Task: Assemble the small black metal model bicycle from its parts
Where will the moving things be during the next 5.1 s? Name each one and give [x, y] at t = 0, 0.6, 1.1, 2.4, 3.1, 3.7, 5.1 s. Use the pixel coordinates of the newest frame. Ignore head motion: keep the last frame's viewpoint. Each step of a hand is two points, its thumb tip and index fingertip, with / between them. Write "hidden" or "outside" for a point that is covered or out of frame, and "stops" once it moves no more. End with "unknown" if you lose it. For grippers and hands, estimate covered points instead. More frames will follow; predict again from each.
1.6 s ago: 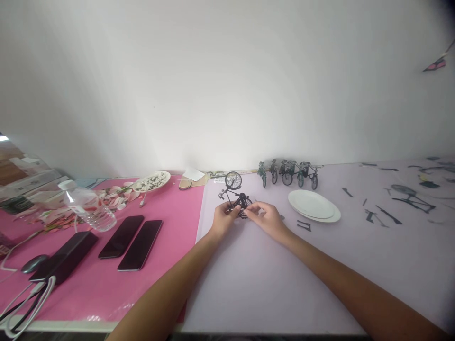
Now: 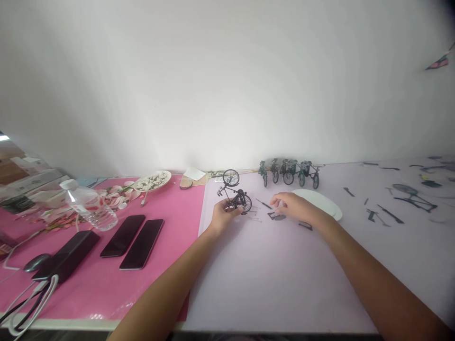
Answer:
small black U-shaped bracket: [274, 215] [273, 215] [275, 215] [287, 215] stops
small flat grey bicycle part: [280, 218] [279, 219] [281, 227] [281, 227] hidden hidden hidden
right hand: [277, 211]/[273, 206] [273, 217]/[267, 209] [274, 220]/[268, 215] [292, 220]/[287, 211] [256, 210]/[255, 214] [263, 213]/[260, 215] [256, 206]/[253, 206]

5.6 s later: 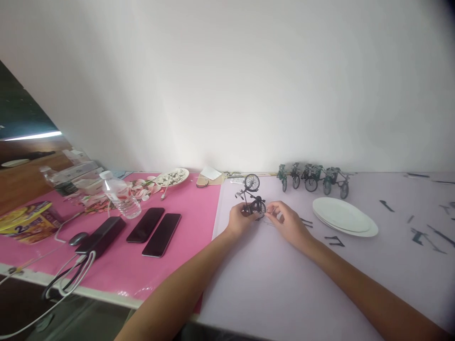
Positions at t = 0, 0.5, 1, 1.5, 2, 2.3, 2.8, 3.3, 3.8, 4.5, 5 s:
right hand: [268, 213]/[268, 210] [268, 212]/[269, 210] [268, 213]/[268, 211] [263, 217]/[266, 217] [267, 214]/[268, 218] [269, 217]/[268, 219] [269, 215]/[268, 218] [269, 217]/[270, 220] [269, 216]/[269, 219] [267, 212]/[278, 225] [266, 216]/[271, 219]

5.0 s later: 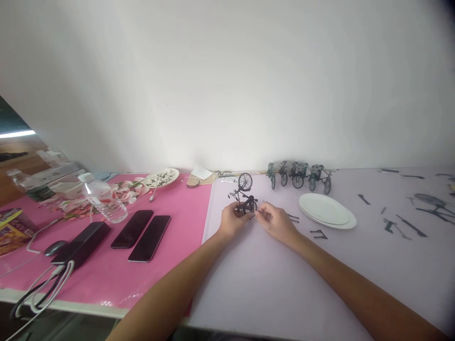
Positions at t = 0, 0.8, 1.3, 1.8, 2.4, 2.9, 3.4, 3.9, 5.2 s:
right hand: [256, 213]/[260, 216] [258, 209]/[266, 224] [257, 210]/[265, 222] [258, 210]/[264, 221] [257, 210]/[264, 221] [256, 212]/[262, 221] [256, 209]/[262, 226] [257, 209]/[264, 224] [257, 210]/[263, 221]

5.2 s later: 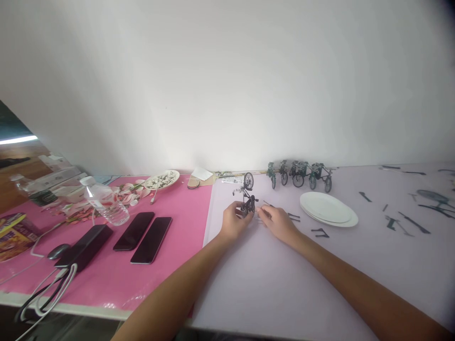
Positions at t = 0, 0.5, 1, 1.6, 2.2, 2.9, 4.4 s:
right hand: [258, 209]/[264, 221] [256, 213]/[258, 215] stops

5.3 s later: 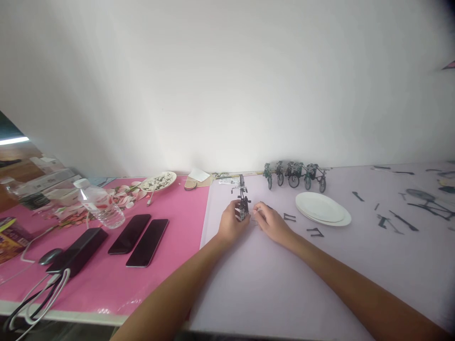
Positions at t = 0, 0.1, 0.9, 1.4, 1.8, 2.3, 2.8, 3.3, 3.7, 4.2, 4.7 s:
right hand: [254, 211]/[254, 214] [255, 210]/[254, 214] [254, 209]/[262, 221] [254, 211]/[260, 220] [254, 210]/[260, 220] [253, 212]/[258, 219] [254, 213]/[255, 217] [254, 211]/[258, 219] [253, 210]/[263, 222] [253, 211]/[261, 222] [254, 213]/[256, 219]

